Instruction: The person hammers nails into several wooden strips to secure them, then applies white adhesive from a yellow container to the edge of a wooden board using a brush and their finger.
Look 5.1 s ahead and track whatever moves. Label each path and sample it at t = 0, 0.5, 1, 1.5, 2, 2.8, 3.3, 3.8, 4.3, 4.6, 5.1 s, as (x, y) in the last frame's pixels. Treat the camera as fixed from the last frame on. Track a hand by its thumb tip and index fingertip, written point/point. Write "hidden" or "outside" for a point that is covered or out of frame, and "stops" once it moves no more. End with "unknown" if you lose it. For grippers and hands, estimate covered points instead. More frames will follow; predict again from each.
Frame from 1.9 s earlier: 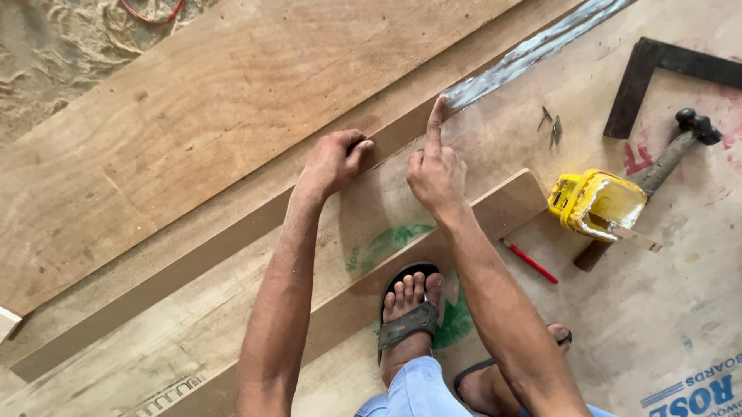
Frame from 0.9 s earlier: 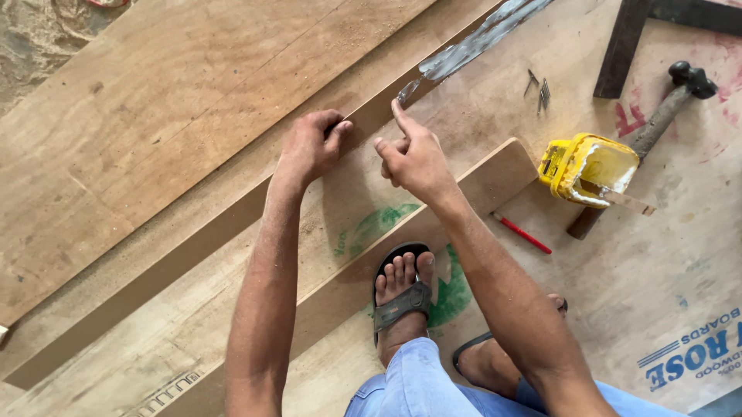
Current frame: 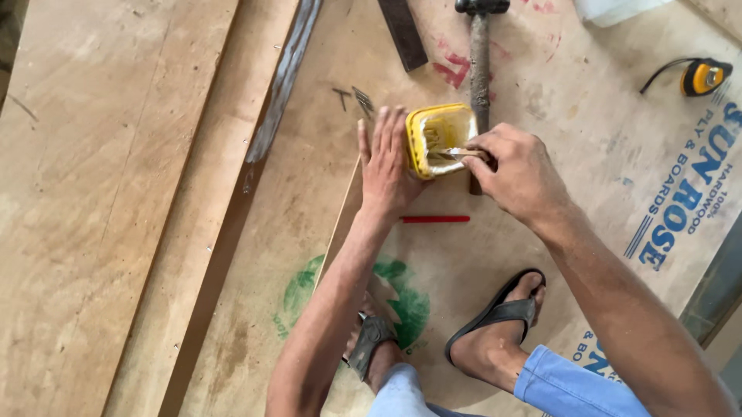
yellow adhesive container: (441, 140) (441, 151) (442, 144) (441, 139) (422, 140) (408, 129) (404, 109) (446, 112) (429, 127) stops
wooden applicator stick: (461, 152) (506, 182) (466, 182) (441, 192) (437, 197) (427, 195) (428, 183) (441, 160) (392, 162) (270, 187) (182, 167)
long wooden strip with white adhesive: (235, 220) (235, 220) (235, 220) (235, 220) (235, 220) (235, 220) (235, 220) (235, 220) (235, 220) (151, 338) (141, 326)
left hand: (437, 170)/(406, 112) (421, 159)/(404, 133) (425, 153)/(398, 133) (426, 157)/(390, 132) (414, 152)/(377, 135) (393, 139)/(370, 127) (400, 118)/(367, 113) (418, 138)/(400, 106) (374, 194)/(349, 156) (184, 264)/(166, 266) (154, 242)/(160, 266)
right hand: (465, 156)/(467, 138) (514, 211)/(517, 178) (473, 223)/(475, 214) (445, 235)/(445, 203) (436, 224)/(429, 189) (445, 207)/(440, 231) (447, 200)/(437, 222) (463, 223)/(444, 188) (429, 208)/(413, 183) (315, 214)/(307, 191) (228, 184)/(219, 160)

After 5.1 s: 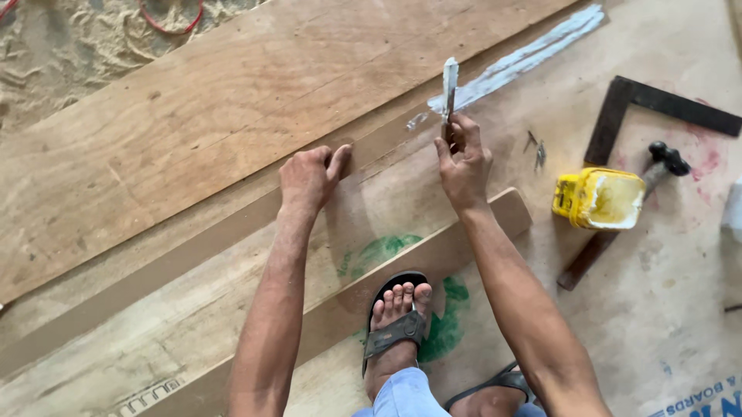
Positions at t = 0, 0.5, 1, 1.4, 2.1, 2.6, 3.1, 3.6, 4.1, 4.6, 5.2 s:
wooden applicator stick: (449, 104) (428, 123) (413, 150) (403, 159) (741, 168) (671, 187) (610, 203) stops
long wooden strip with white adhesive: (276, 205) (283, 201) (287, 201) (286, 202) (361, 166) (359, 167) (364, 173) (369, 174) (377, 170) (379, 178) (378, 178)
left hand: (350, 146)/(329, 167) (354, 140)/(334, 165) (358, 141)/(337, 167) (358, 142)/(337, 168) (363, 149)/(348, 167) (367, 154)/(349, 173) (360, 153)/(342, 176) (362, 157)/(344, 178) (361, 157)/(347, 179) (348, 152)/(341, 166) (337, 146)/(340, 153)
right hand: (439, 138)/(455, 116) (426, 159)/(431, 142) (414, 188)/(419, 167) (402, 198)/(410, 183) (687, 215)/(712, 200) (631, 168)/(671, 143) (447, 154)/(460, 98) (441, 142)/(455, 99) (413, 160)/(426, 114) (376, 197)/(391, 142) (373, 218)/(370, 174)

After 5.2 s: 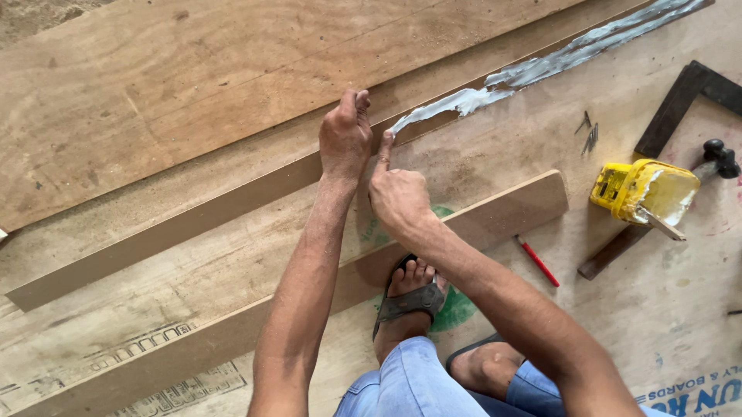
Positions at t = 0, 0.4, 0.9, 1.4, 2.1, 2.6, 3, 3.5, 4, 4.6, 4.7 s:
long wooden strip with white adhesive: (377, 134) (379, 138) (381, 142) (381, 142) (378, 143) (380, 143) (366, 135) (334, 155) (401, 137) (425, 119) (430, 120)
left hand: (365, 96)/(361, 104) (363, 96)/(363, 105) (367, 99)/(366, 110) (375, 104)/(364, 120) (371, 101)/(363, 117) (372, 102)/(365, 115) (373, 160)/(354, 121) (276, 188)/(280, 163) (354, 167)/(352, 140) (396, 151)/(396, 105) (399, 153)/(396, 105)
right hand: (383, 183)/(390, 135) (410, 158)/(433, 104) (468, 141)/(499, 94) (422, 162)/(468, 115) (392, 189)/(407, 145) (445, 154)/(461, 108) (445, 167)/(459, 116) (450, 171)/(467, 116) (473, 168)/(502, 105) (499, 128)/(528, 79) (502, 123)/(535, 73)

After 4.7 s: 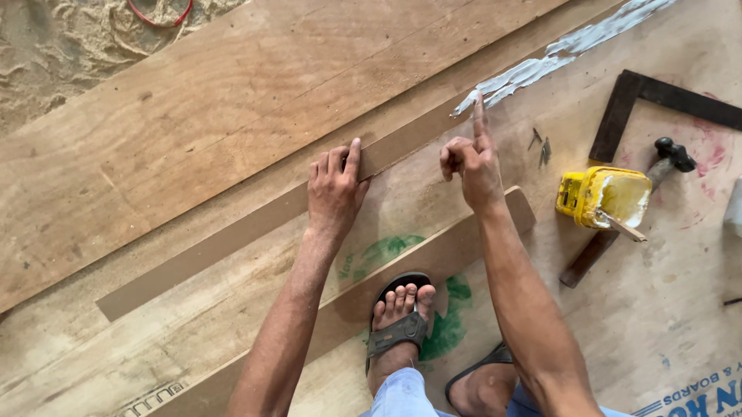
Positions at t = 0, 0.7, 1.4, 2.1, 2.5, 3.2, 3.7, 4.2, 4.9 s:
long wooden strip with white adhesive: (391, 149) (385, 153) (379, 157) (376, 157) (370, 163) (382, 154) (385, 152) (382, 153) (376, 157)
right hand: (457, 144)/(480, 92) (408, 171)/(439, 116) (406, 167)/(418, 127) (406, 179)/(402, 129) (384, 197)/(380, 144) (511, 119)/(539, 71) (535, 98)/(559, 45) (532, 99)/(552, 43) (471, 142)/(494, 92)

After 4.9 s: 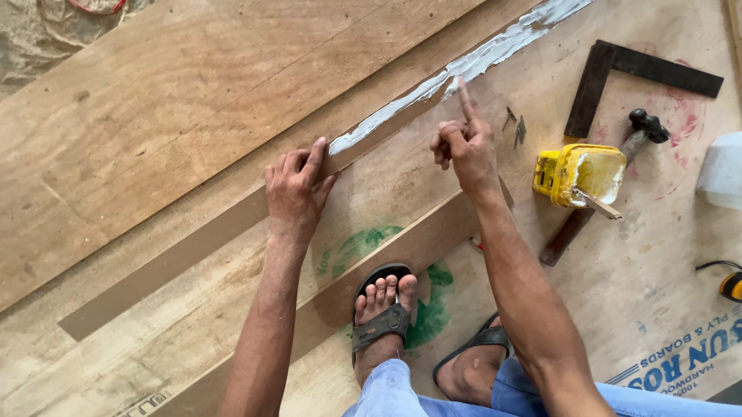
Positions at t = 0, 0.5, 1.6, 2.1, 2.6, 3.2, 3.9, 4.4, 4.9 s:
right hand: (441, 128)/(463, 74) (403, 159)/(433, 104) (413, 158)/(430, 108) (442, 127)/(458, 74) (406, 148)/(418, 93) (370, 178)/(379, 135) (477, 100)/(501, 52) (492, 92)/(533, 43) (425, 136)/(449, 92)

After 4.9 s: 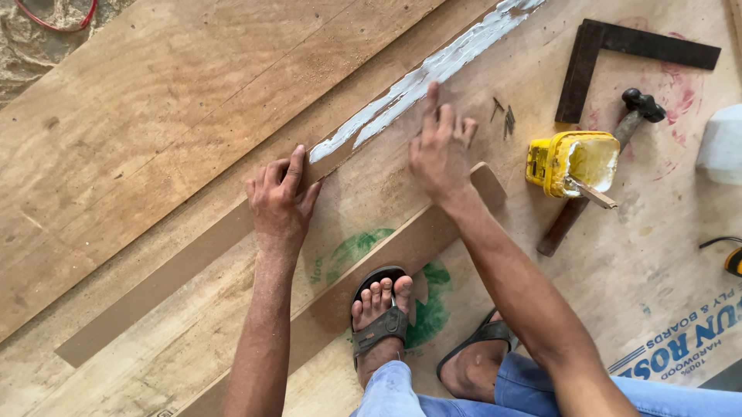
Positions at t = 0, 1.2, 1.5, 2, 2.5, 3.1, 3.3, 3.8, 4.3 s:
long wooden strip with white adhesive: (325, 156) (324, 142) (325, 141) (326, 142) (346, 134) (329, 129) (322, 122) (319, 116) (329, 123)
left hand: (319, 185)/(299, 147) (310, 178)/(291, 138) (311, 178)/(292, 138) (318, 176)/(287, 140) (333, 167)/(307, 134) (321, 163)/(296, 132) (317, 154)/(288, 121) (320, 149)/(282, 108) (329, 155)/(296, 106)
right hand: (417, 132)/(433, 84) (482, 49)/outside (498, 60)/outside (481, 81)/(523, 25) (506, 152)/(552, 102) (513, 189)/(552, 144) (508, 188)/(547, 144) (497, 187)/(529, 143) (496, 183)/(529, 143)

